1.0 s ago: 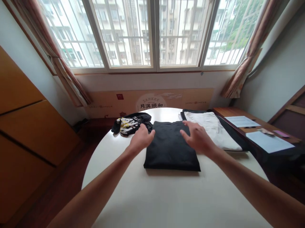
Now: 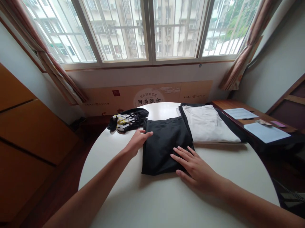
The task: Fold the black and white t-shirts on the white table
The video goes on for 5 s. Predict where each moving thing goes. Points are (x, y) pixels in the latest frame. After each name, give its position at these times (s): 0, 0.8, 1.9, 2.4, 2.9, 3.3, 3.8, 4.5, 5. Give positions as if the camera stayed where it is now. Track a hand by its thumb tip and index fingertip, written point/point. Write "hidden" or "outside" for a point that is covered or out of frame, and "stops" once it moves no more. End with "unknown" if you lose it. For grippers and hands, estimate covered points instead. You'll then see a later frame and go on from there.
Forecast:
plain black folded garment: (167, 144) (165, 146) (163, 173) (173, 166) (210, 115) (212, 121) (208, 121) stops
black t-shirt with white and yellow print: (128, 120) (128, 120) (128, 120) (128, 120) (128, 120) (128, 120) (128, 119) (147, 147) (156, 159)
left hand: (154, 132)/(146, 132) (149, 136)/(138, 130) (134, 159)/(128, 152) (147, 131)/(146, 129) unknown
right hand: (177, 172)/(169, 157) (178, 168)/(171, 153) (173, 138)/(176, 133) (179, 131)/(177, 131) (216, 95)/(224, 94) (191, 121)/(196, 115) (194, 121)/(194, 117) (175, 144)/(168, 144) (187, 128)/(185, 124)

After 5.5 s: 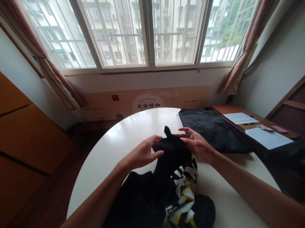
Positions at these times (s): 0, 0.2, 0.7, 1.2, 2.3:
black t-shirt with white and yellow print: (167, 187) (167, 190) (160, 184) (162, 180) (158, 147)
left hand: (166, 156)/(166, 146) (158, 151)/(160, 143) (145, 134)/(147, 129) (167, 179)/(163, 178) (126, 130)/(121, 128)
right hand: (181, 139)/(180, 130) (177, 145)/(174, 137) (181, 155)/(174, 148) (190, 138)/(184, 124) (205, 120)/(212, 119)

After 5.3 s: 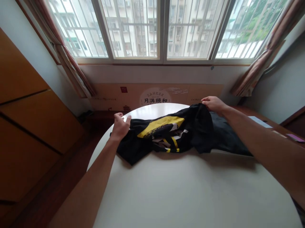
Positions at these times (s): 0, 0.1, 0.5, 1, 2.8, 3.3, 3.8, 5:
black t-shirt with white and yellow print: (161, 133) (163, 133) (161, 134) (162, 147) (165, 159) (164, 160) (165, 161) (173, 154)
left hand: (130, 115)/(126, 114) (140, 122)/(139, 121) (148, 134)/(149, 123) (129, 133)/(127, 130) (134, 128)/(132, 125) (144, 131)/(141, 128) (146, 132)/(145, 125) (142, 128)/(136, 121)

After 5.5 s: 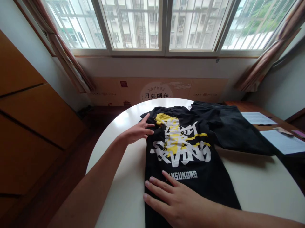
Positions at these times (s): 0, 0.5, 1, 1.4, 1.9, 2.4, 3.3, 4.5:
black t-shirt with white and yellow print: (179, 151) (178, 151) (175, 149) (167, 148) (163, 145) (164, 150) (164, 144) (164, 140)
left hand: (154, 133)/(148, 114) (139, 128)/(141, 123) (140, 123)/(142, 120) (134, 121)/(132, 118) (143, 123)/(142, 118) (143, 122)/(141, 119) (184, 159)/(171, 157) (160, 155)/(161, 158)
right hand: (161, 216)/(143, 199) (162, 223)/(150, 178) outside/(147, 189) (172, 182)/(162, 157) (176, 165)/(173, 146) (205, 203)/(202, 214) (199, 161)/(200, 161) (205, 177)/(202, 156)

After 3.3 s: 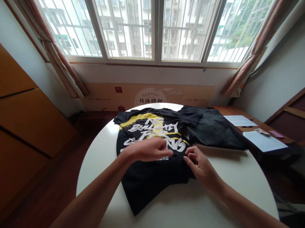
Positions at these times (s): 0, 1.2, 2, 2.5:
black t-shirt with white and yellow print: (153, 142) (154, 139) (155, 134) (154, 148)
left hand: (170, 154)/(160, 154) (151, 153)/(152, 156) (129, 149)/(140, 146) (138, 143)/(139, 149)
right hand: (184, 156)/(186, 157) (189, 170)/(187, 153) (205, 150)/(202, 145) (230, 213)/(205, 195)

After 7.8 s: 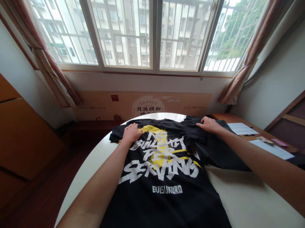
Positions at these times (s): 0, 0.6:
right hand: (197, 125)/(200, 126) (191, 118)/(191, 115)

